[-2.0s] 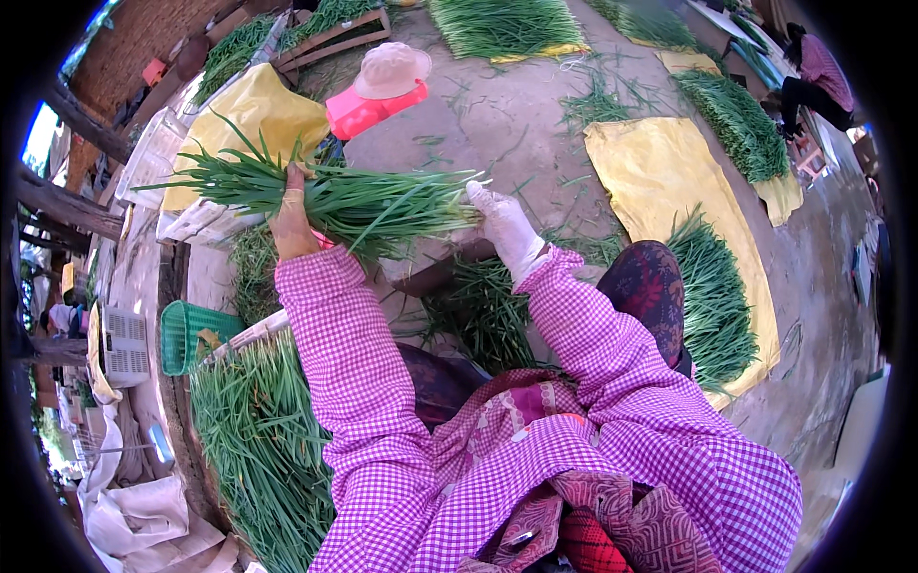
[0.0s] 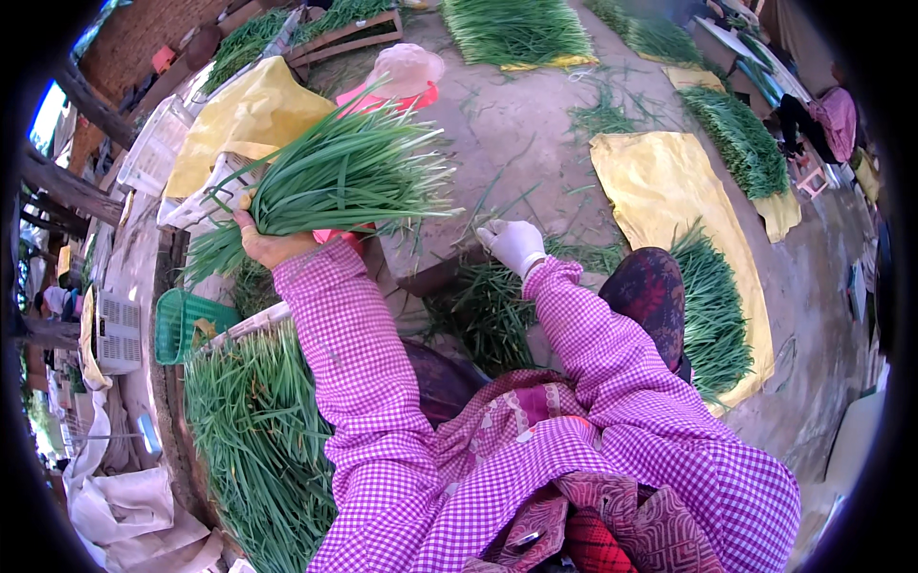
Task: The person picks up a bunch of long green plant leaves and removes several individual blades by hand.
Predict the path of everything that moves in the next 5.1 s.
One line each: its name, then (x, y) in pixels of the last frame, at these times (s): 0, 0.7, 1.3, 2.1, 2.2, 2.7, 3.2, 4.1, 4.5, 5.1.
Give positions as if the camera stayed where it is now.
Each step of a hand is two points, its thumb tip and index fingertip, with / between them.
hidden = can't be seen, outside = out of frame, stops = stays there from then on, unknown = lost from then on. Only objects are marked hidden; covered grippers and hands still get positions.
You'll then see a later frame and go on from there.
bunch of long green leaves: (330, 179) (344, 180) (339, 181) (341, 181) (349, 177) (350, 183) (363, 185) (345, 185) (345, 185) (338, 171)
left hand: (235, 215)/(247, 194) (243, 210)/(258, 188) (251, 220)/(268, 192) (257, 207)/(272, 186) (264, 204)/(279, 184) (262, 198)/(286, 177) (262, 198)/(286, 172) (246, 206)/(271, 182) (248, 203)/(274, 177) (256, 197)/(282, 173)
right hand: (481, 231)/(491, 230) (456, 207)/(441, 198) (484, 209)/(484, 187) (503, 200)/(496, 196) (493, 200)/(491, 188) (492, 184)/(480, 193) (491, 203)/(481, 205) (495, 262)/(499, 254) (506, 211)/(521, 186) (356, 244)/(347, 202)

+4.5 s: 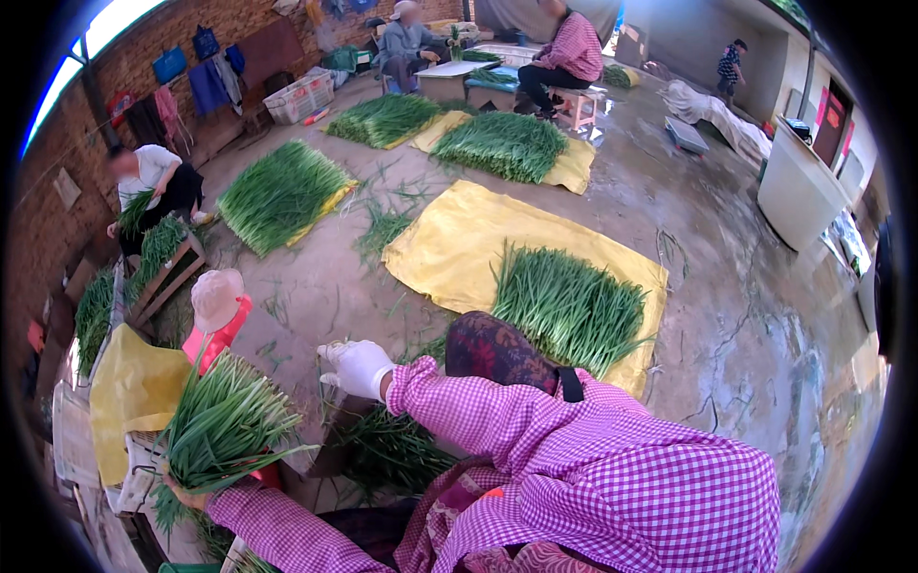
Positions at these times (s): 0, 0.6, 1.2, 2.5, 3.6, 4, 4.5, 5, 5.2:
bunch of long green leaves: (219, 427) (208, 419) (212, 422) (211, 430) (217, 431) (201, 432) (208, 431) hidden hidden
left hand: (165, 472)/(170, 445) (167, 465)/(173, 438) (178, 480)/(172, 454) (171, 481)/(165, 460) (165, 474)/(163, 462) (178, 502)/(169, 489) (168, 469)/(167, 447) unknown
right hand: (324, 381)/(324, 355) (233, 471)/(210, 447) (306, 491)/(300, 493) (327, 412)/(331, 401) (277, 414)/(273, 422) (336, 356)/(328, 361) (295, 377)/(290, 337) (309, 336)/(297, 335) (278, 398)/(267, 392)

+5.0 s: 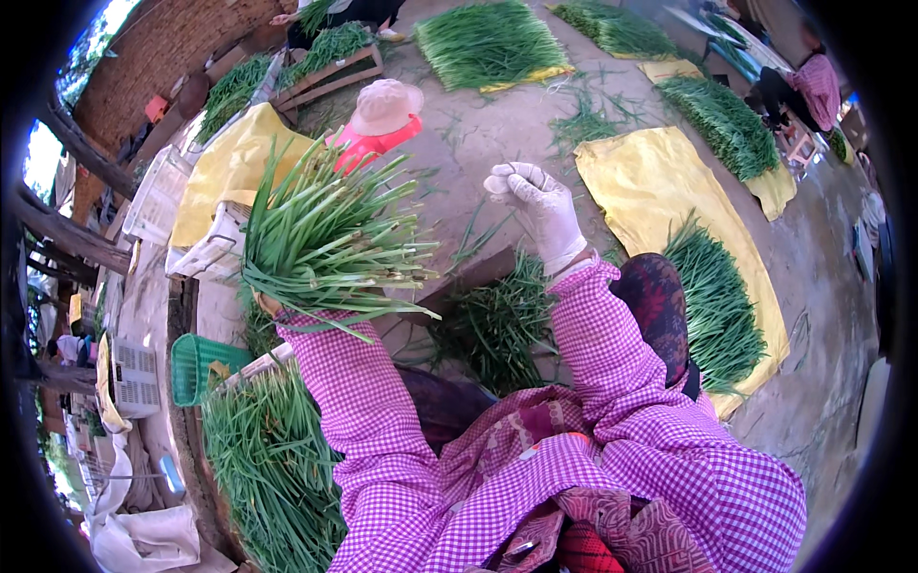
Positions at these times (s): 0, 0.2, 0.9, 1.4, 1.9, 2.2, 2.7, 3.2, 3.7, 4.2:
right hand: (509, 180)/(493, 173) (438, 226)/(425, 213) (439, 221)/(426, 208) (497, 194)/(476, 184) (476, 185)/(469, 182) (540, 158)/(532, 170) (452, 230)/(451, 219) (430, 232)/(443, 223) (511, 194)/(497, 207) (439, 246)/(433, 222)

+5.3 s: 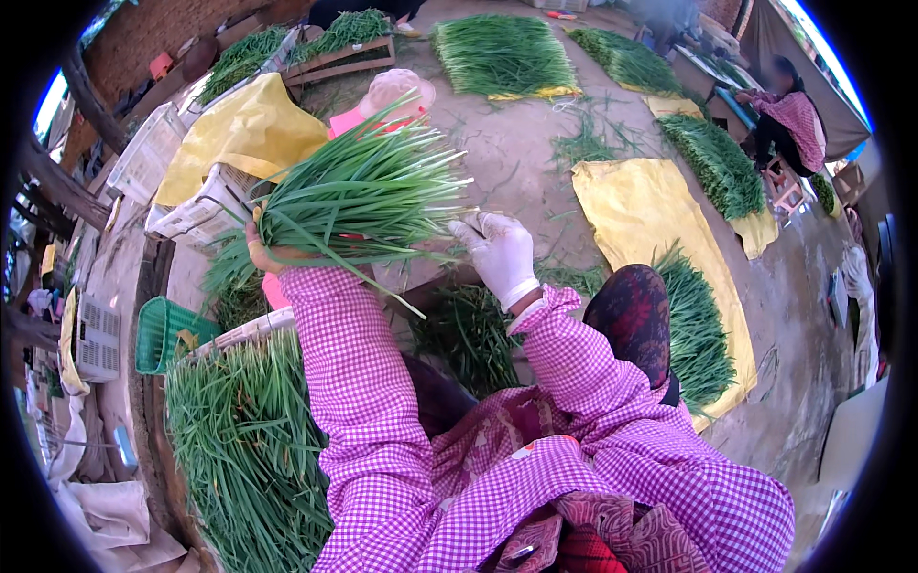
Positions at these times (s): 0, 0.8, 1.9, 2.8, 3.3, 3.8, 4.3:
bunch of long green leaves: (344, 193) (359, 198) (339, 195) (346, 199) (367, 201) (346, 195) (356, 203)
left hand: (251, 225)/(259, 200) (256, 222)/(265, 194) (255, 230)/(241, 237) (251, 225)/(260, 206) (272, 204)/(289, 187) (256, 230)/(260, 207) (256, 226)/(256, 210)
right hand: (457, 234)/(466, 222) (431, 231)/(427, 220) (466, 227)/(451, 218) (517, 200)/(504, 201) (455, 225)/(452, 215) (514, 211)/(500, 209) (488, 219)/(489, 222)

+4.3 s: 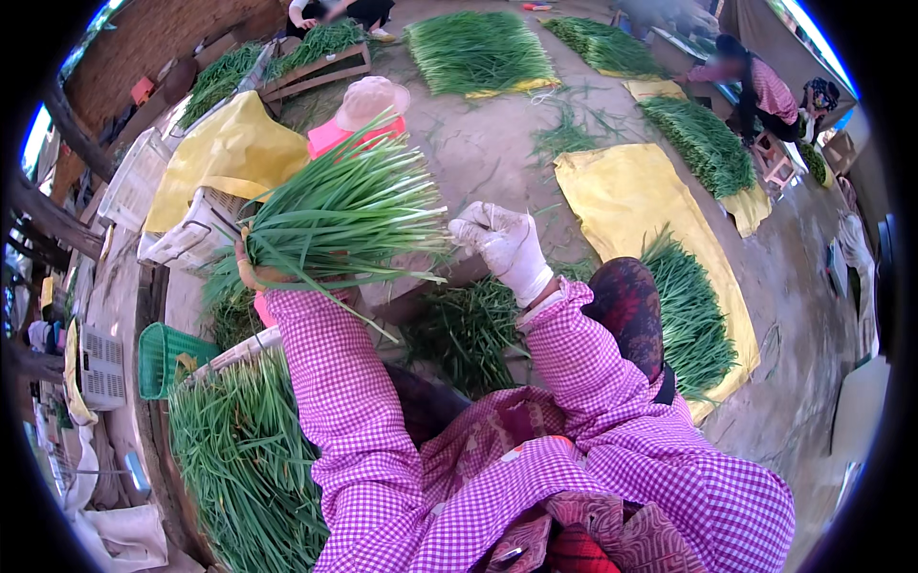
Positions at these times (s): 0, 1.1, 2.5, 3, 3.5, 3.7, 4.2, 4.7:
bunch of long green leaves: (330, 219) (325, 229) (315, 248) (330, 276) (330, 283) (336, 288) (326, 250) (374, 183)
left hand: (235, 252)/(234, 235) (238, 264)/(228, 240) (226, 268)/(234, 262) (220, 262)/(230, 259) (219, 263)/(232, 263) (222, 265)/(236, 261) (271, 203)/(285, 208) (400, 179)/(406, 173)
right hand: (454, 226)/(456, 229) (477, 191)/(479, 172) (487, 193)/(479, 183) (436, 213)/(424, 206) (484, 196)/(467, 192) (434, 227)/(425, 227) (446, 225)/(447, 176) (396, 270)/(414, 184)

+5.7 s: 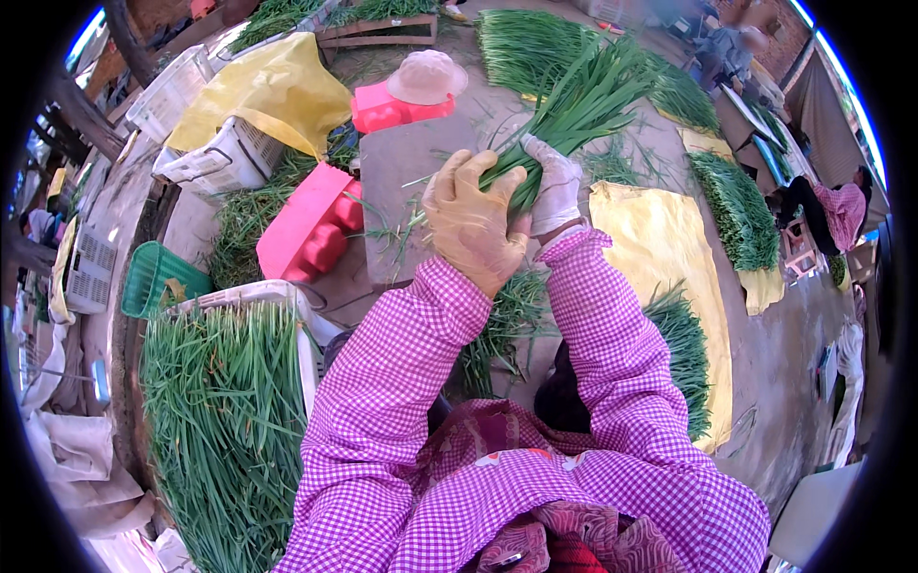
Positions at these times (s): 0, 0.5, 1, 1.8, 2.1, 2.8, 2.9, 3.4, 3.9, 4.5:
bunch of long green leaves: (542, 140) (584, 158) (571, 158) (568, 157) (569, 159) (585, 160) (584, 160) (584, 162) (585, 180) (568, 158)
left hand: (517, 216)/(523, 176) (357, 164)/(362, 164) (488, 226)/(478, 187) (386, 172)/(385, 177) (499, 203)/(497, 170) (525, 202)/(521, 194) (522, 200)/(516, 192) (371, 165)/(381, 165) (454, 220)/(468, 193) (513, 269)/(484, 167)
right hand: (532, 141)/(526, 134) (611, 138)/(603, 127) (598, 138)/(591, 129) (606, 140)/(595, 128) (602, 138)/(595, 129) (604, 141)/(592, 131) (603, 141)/(592, 130) (623, 144)/(608, 130) (619, 138)/(587, 106) (570, 149)/(548, 117)

